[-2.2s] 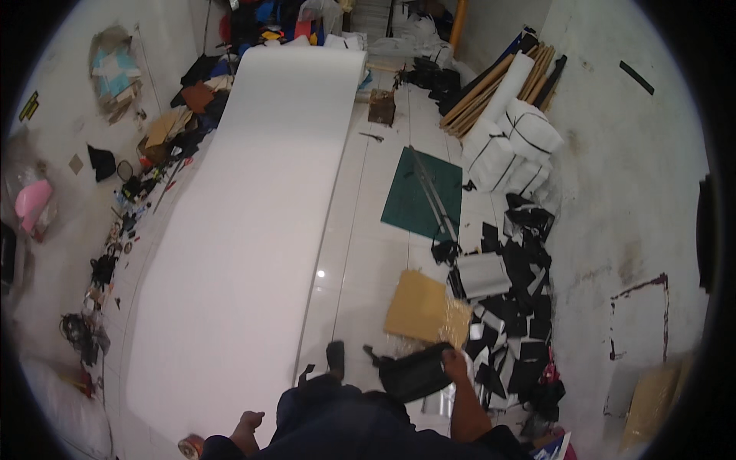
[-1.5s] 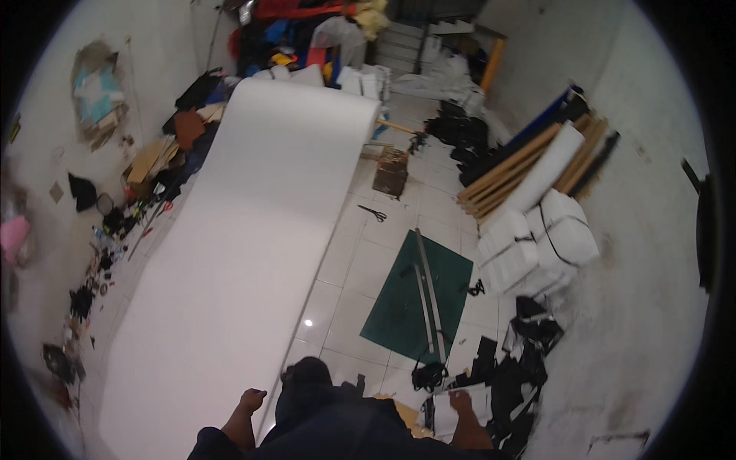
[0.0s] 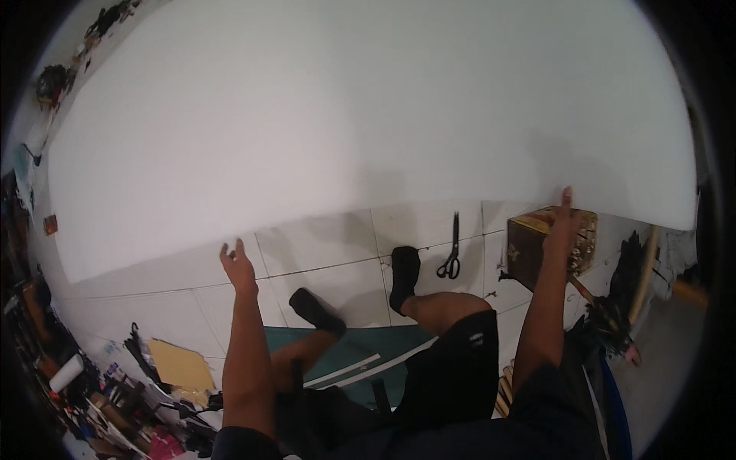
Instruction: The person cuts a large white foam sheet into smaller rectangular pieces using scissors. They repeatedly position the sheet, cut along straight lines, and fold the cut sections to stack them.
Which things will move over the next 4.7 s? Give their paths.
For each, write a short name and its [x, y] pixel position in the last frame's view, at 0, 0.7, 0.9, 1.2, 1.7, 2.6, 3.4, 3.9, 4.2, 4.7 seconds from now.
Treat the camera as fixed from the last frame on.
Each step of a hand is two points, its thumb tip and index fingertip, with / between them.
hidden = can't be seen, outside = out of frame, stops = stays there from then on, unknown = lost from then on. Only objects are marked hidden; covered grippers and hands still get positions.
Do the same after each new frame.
long white foam sheet: [379, 109] [349, 117] [334, 116] [343, 128] [332, 125] [338, 123] [315, 142] [378, 135] stops
left hand: [240, 241]/[228, 244] [245, 212]/[246, 225] [247, 211]/[253, 213] [253, 207]/[261, 211] [252, 205]/[263, 204] [254, 204]/[262, 199] [252, 205]/[263, 214] [249, 201]/[224, 221] [280, 187]/[251, 181] [352, 193]/[340, 165]
right hand: [567, 189]/[566, 195] [509, 157]/[506, 167] [507, 154]/[497, 158] [404, 185]/[409, 187] [403, 184]/[397, 185] [383, 179]/[389, 177] [367, 213]/[368, 190] [372, 196]/[365, 179] [365, 200]/[360, 183] [356, 199]/[351, 180]

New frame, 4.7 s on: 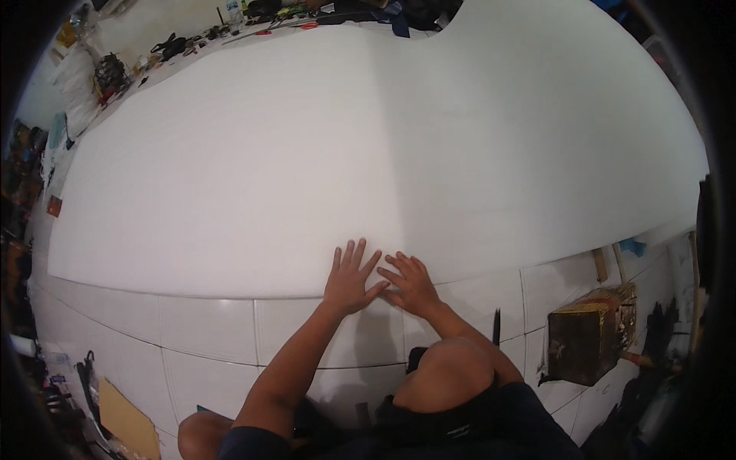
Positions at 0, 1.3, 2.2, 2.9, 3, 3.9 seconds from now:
large black scissors: [497, 329] [466, 325] [408, 309] [404, 286] [405, 280] [400, 226]
left hand: [383, 285]/[373, 249] [385, 293]/[389, 263] [392, 292]/[389, 275] [386, 292]/[386, 285] stops
right hand: [384, 293]/[382, 269] [456, 380]/[450, 360] [395, 338]/[403, 344] [394, 312]/[398, 325] [394, 304]/[401, 319] [394, 232]/[400, 261]

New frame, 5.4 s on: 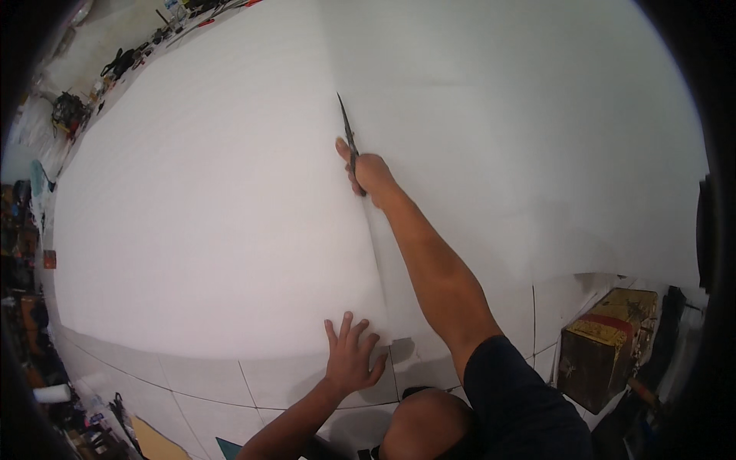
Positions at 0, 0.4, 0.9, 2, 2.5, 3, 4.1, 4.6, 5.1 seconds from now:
large black scissors: [350, 140] [362, 113] [343, 70] outside outside outside outside [457, 110] [516, 384]
left hand: [382, 357]/[376, 336] [353, 269]/[327, 246] [332, 199]/[301, 177] [339, 219]/[305, 193] [312, 65]/[293, 56] [314, 73]/[294, 63] [314, 81]/[295, 69] [300, 77]/[289, 69] [206, 308]/[189, 290]
right hand: [337, 144]/[352, 171] [336, 127]/[351, 155] [333, 124]/[347, 151] [329, 79]/[346, 103] [332, 81]/[348, 103] [322, 35]/[336, 54] outside/[330, 3] [453, 210]/[465, 218] [475, 394]/[493, 382]

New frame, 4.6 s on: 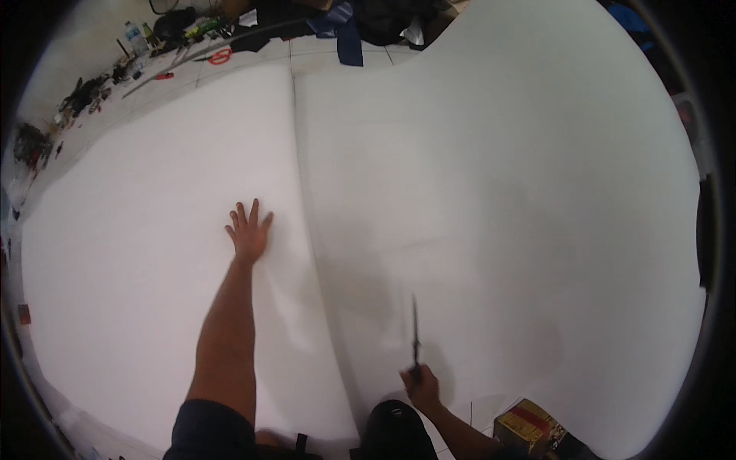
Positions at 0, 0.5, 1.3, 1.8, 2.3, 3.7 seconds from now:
long white foam sheet: [506, 213] [506, 213] [553, 293] [538, 270] hidden hidden
large black scissors: [416, 347] outside outside outside outside hidden
left hand: [269, 223]/[257, 206] [221, 429]/[204, 419] outside outside outside unknown
right hand: [402, 375]/[411, 374] [418, 455]/[433, 446] [385, 422]/[385, 403] [468, 363]/[468, 355] unknown

